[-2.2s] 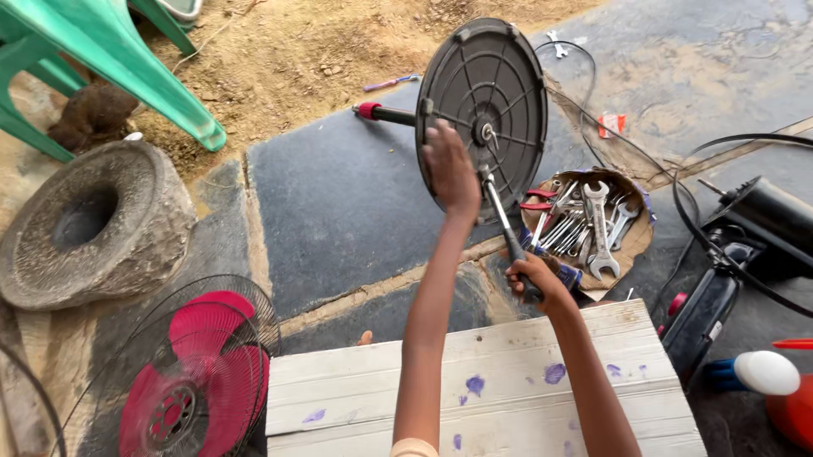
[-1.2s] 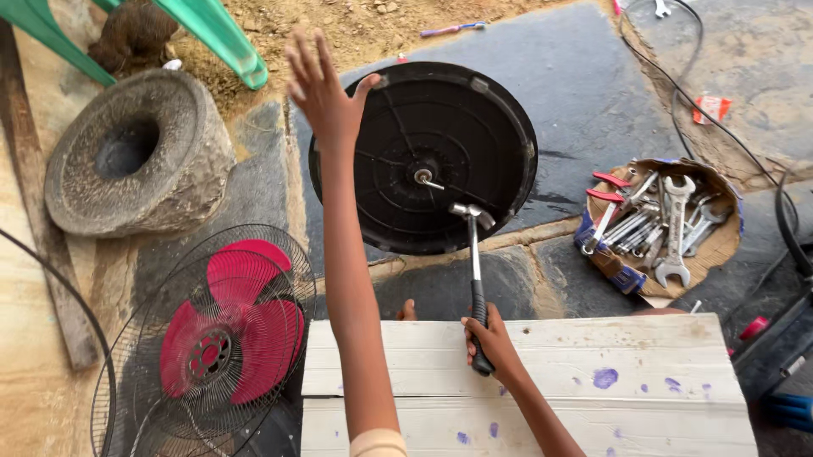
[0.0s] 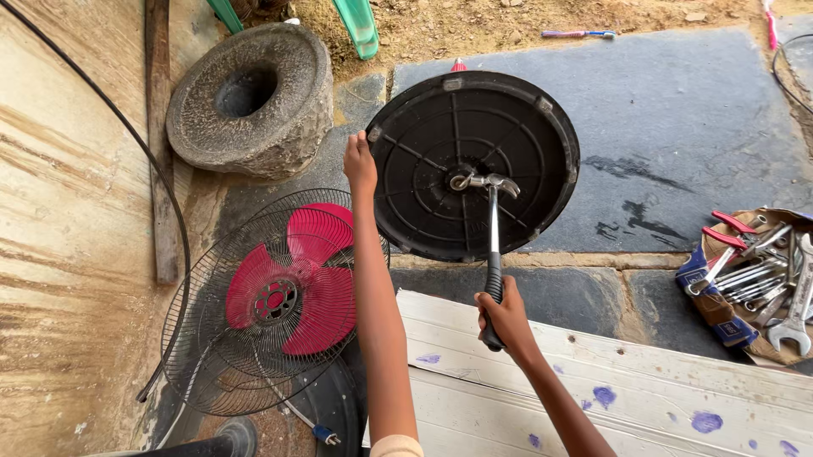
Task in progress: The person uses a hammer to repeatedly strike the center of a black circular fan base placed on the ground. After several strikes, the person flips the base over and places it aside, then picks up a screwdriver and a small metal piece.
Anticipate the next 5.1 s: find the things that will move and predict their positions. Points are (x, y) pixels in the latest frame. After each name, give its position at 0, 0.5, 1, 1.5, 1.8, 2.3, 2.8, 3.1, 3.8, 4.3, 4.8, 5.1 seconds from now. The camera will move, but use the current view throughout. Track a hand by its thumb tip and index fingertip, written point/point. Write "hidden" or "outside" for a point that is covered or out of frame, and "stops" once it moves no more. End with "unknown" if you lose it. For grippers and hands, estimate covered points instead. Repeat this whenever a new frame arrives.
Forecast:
claw hammer with black grip: (494, 254) (480, 259) (482, 248) (473, 251) (501, 226) (498, 245) (523, 253) (521, 288) (522, 264) (524, 252) (547, 235) (550, 227)
left hand: (360, 134)/(362, 152) (361, 136)/(358, 134) (356, 139)/(347, 138) (360, 137)/(355, 138) (355, 139)/(360, 155) (357, 134)/(364, 149) (362, 133)/(356, 137) (363, 135)/(368, 153) stops
right hand: (479, 296)/(490, 289) (459, 308)/(472, 294) (466, 296)/(481, 281) (471, 301)/(483, 281) (496, 290)/(513, 268) (538, 293)/(531, 263) (583, 276)/(579, 260) (563, 305)/(573, 300) (579, 277)/(584, 278) (580, 260)/(588, 264) (602, 241)/(611, 250) (599, 226)/(617, 233)

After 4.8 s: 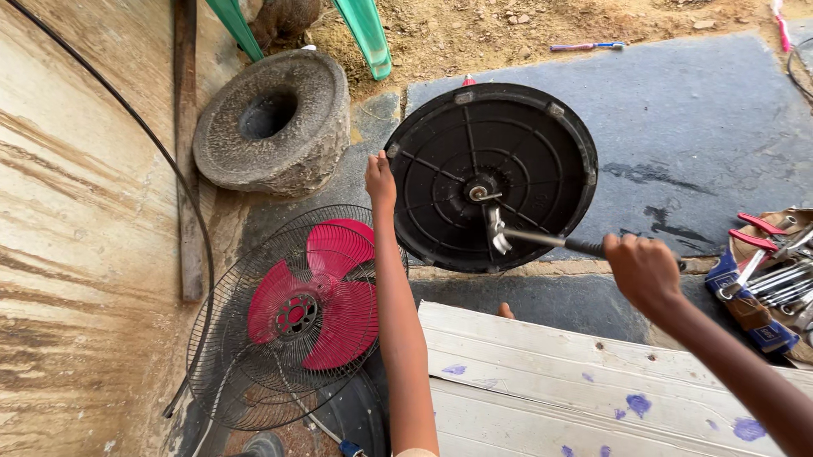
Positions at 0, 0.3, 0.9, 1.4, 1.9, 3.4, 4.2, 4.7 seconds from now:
claw hammer with black grip: (563, 242) (566, 235) (570, 193) (592, 288) (498, 273) (500, 284) (528, 281) (540, 273)
right hand: (621, 247)/(630, 257) (616, 232)/(635, 239) (624, 194)/(645, 208) (623, 351)/(637, 344) (497, 335)/(503, 326) (555, 299)/(555, 298) (584, 305)/(585, 307) (598, 291)/(599, 291)

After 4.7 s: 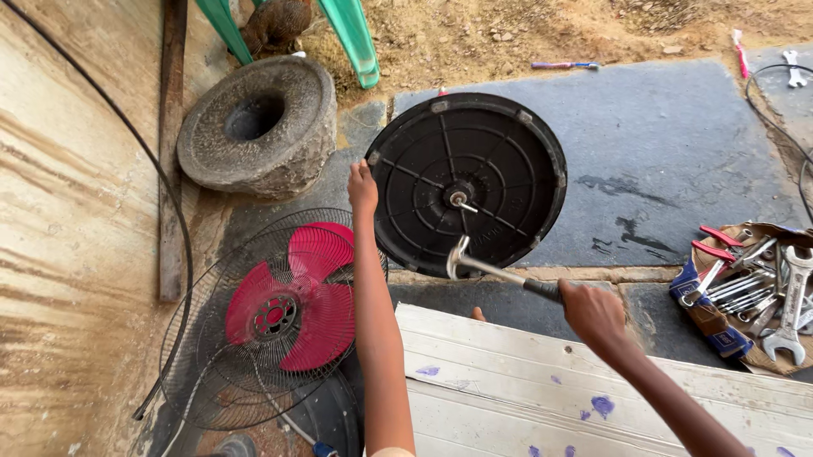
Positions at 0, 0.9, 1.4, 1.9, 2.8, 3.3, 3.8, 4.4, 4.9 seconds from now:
claw hammer with black grip: (518, 279) (541, 233) (546, 238) (559, 281) (568, 295) (567, 295) (569, 291) (576, 296) (581, 292)
left hand: (364, 164)/(367, 170) (365, 166)/(368, 180) (363, 162)/(368, 175) (403, 205)/(381, 199) (470, 194)/(449, 211) (431, 201)/(455, 213) (455, 209)/(440, 224) (450, 198)/(468, 204) (435, 197)/(454, 209)
right hand: (573, 296)/(574, 297) (593, 236)/(595, 241) (603, 240)/(605, 245) (578, 338)/(593, 325) (557, 348)/(564, 349) (558, 345)/(564, 344) (557, 345)/(568, 346) (562, 347)/(571, 346) (567, 340)/(577, 342)

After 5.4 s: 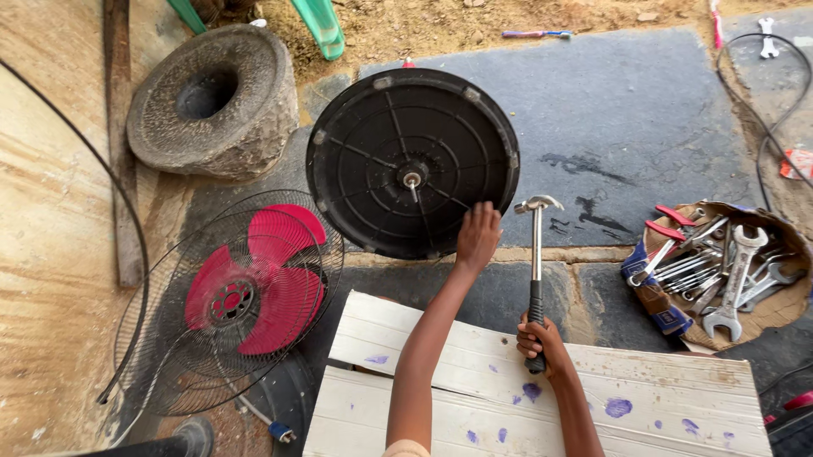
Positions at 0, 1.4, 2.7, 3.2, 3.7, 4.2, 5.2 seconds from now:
claw hammer with black grip: (536, 279) (554, 281) (540, 291) (536, 287) (524, 287) (526, 282) (530, 285)
black circular fan base with pole: (413, 165) (402, 174) (420, 175) (414, 177) (424, 173) (436, 171) (445, 172)
left hand: (501, 231)/(494, 211) (504, 222)/(486, 228) (398, 247)/(399, 262) (379, 247)/(395, 265) (376, 253)/(389, 260) (412, 247)/(420, 260) (471, 250)/(484, 248)
right hand: (521, 327)/(528, 327) (531, 322)/(535, 324) (522, 326)/(527, 325) (521, 324)/(522, 327) (510, 328)/(511, 330) (508, 323)/(516, 325) (513, 324)/(519, 323)

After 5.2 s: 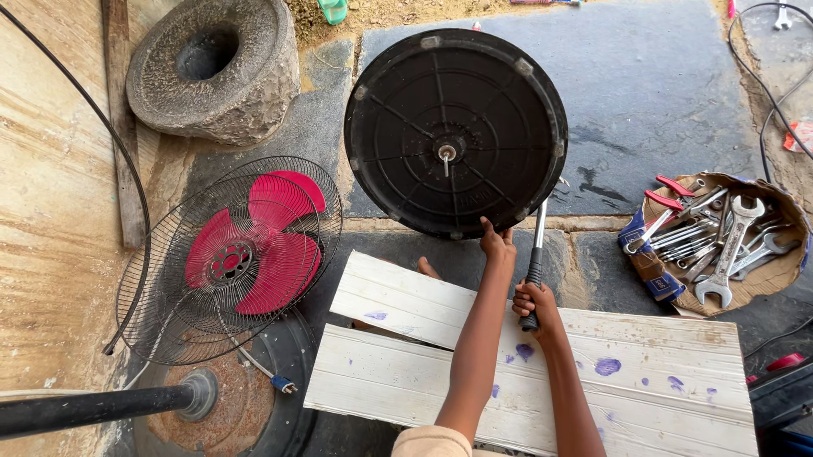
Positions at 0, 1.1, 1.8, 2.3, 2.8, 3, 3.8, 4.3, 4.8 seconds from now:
claw hammer with black grip: (537, 249) (537, 244) (542, 252) (559, 246) (565, 249) (562, 248) (607, 240) (444, 257) (473, 263)
black circular fan base with pole: (455, 136) (458, 143) (472, 137) (475, 129) (497, 148) (487, 149) (459, 155) stops
left hand: (478, 216)/(491, 214) (383, 192)/(364, 203) (392, 177)/(370, 197) (396, 181)/(377, 177) (486, 175)/(474, 188) (481, 175)/(472, 189) (425, 174)/(430, 191) (313, 268)/(339, 278) (319, 269)/(340, 277)
right hand: (519, 287)/(525, 286) (520, 281)/(527, 282) (522, 284)/(528, 285) (531, 275)/(534, 277) (540, 276)/(542, 279) (536, 276)/(539, 279) (557, 292)/(564, 294) (478, 311)/(485, 298) (511, 322)/(513, 311)

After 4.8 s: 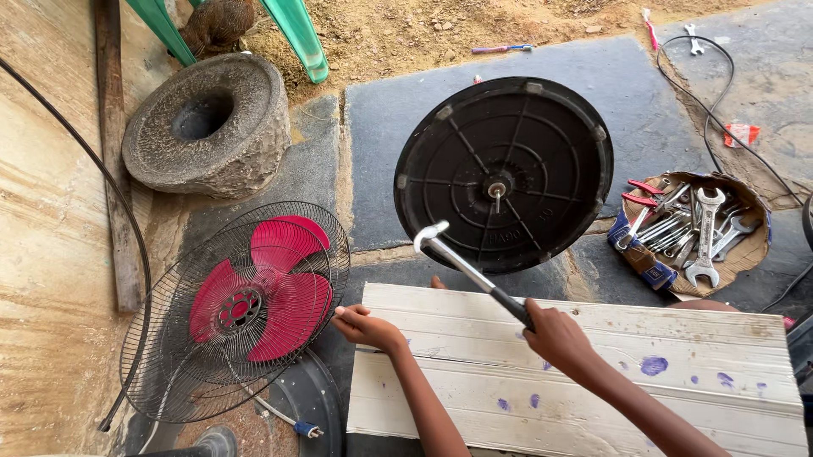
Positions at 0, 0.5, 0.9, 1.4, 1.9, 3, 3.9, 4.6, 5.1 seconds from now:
claw hammer with black grip: (483, 282) (501, 289) (568, 253) (596, 289) (637, 265) (583, 251) (584, 287) (586, 267) (573, 288)
black circular fan base with pole: (503, 175) (503, 175) (503, 175) (577, 164) (576, 162) (556, 160) (547, 162) stops
left hand: (337, 312)/(358, 317) (337, 308)/(357, 314) (337, 306)/(357, 313) (503, 225)/(468, 223) (496, 227)/(474, 224) (485, 235)/(468, 231) (483, 238)/(466, 235) (486, 235)/(474, 247) (480, 238)/(468, 248)
right hand: (531, 333)/(531, 322) (554, 332)/(552, 320) (613, 301)/(616, 286) (626, 357)/(634, 341) (600, 316)/(607, 317) (611, 310)/(618, 302) (641, 329)/(639, 311) (652, 290)/(635, 276) (642, 304)/(628, 298)

